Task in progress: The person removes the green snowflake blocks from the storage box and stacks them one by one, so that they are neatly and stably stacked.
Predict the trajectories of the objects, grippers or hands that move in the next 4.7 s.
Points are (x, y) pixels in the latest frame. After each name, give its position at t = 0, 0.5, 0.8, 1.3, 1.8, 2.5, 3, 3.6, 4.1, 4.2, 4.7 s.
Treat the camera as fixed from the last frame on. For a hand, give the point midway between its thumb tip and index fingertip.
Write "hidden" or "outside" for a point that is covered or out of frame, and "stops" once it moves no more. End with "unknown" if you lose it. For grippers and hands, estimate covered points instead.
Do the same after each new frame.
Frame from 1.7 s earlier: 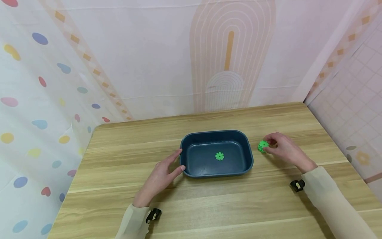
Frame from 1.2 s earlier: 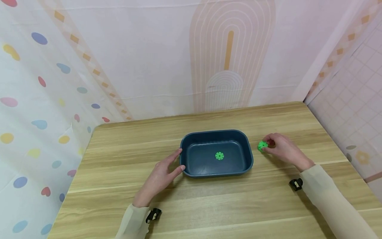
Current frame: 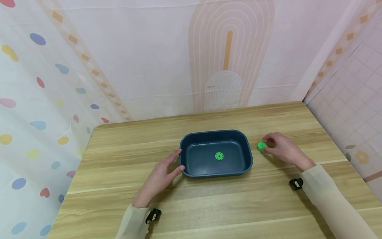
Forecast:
right hand: (252, 144) (248, 140) (240, 141) (222, 148) (212, 152) (209, 154) stops

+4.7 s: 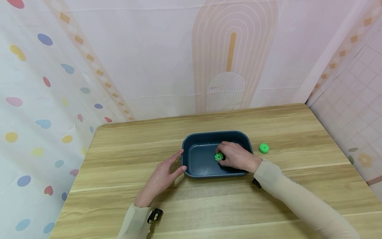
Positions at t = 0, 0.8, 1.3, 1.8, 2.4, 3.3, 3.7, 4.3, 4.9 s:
green snowflake block: (219, 157) (219, 154) (223, 151) (229, 150) (240, 147) (250, 145) (255, 143) (262, 144) (265, 145)
right hand: (209, 157) (209, 154) (212, 151) (219, 150) (229, 148) (239, 145) (244, 144) (251, 144) (254, 145)

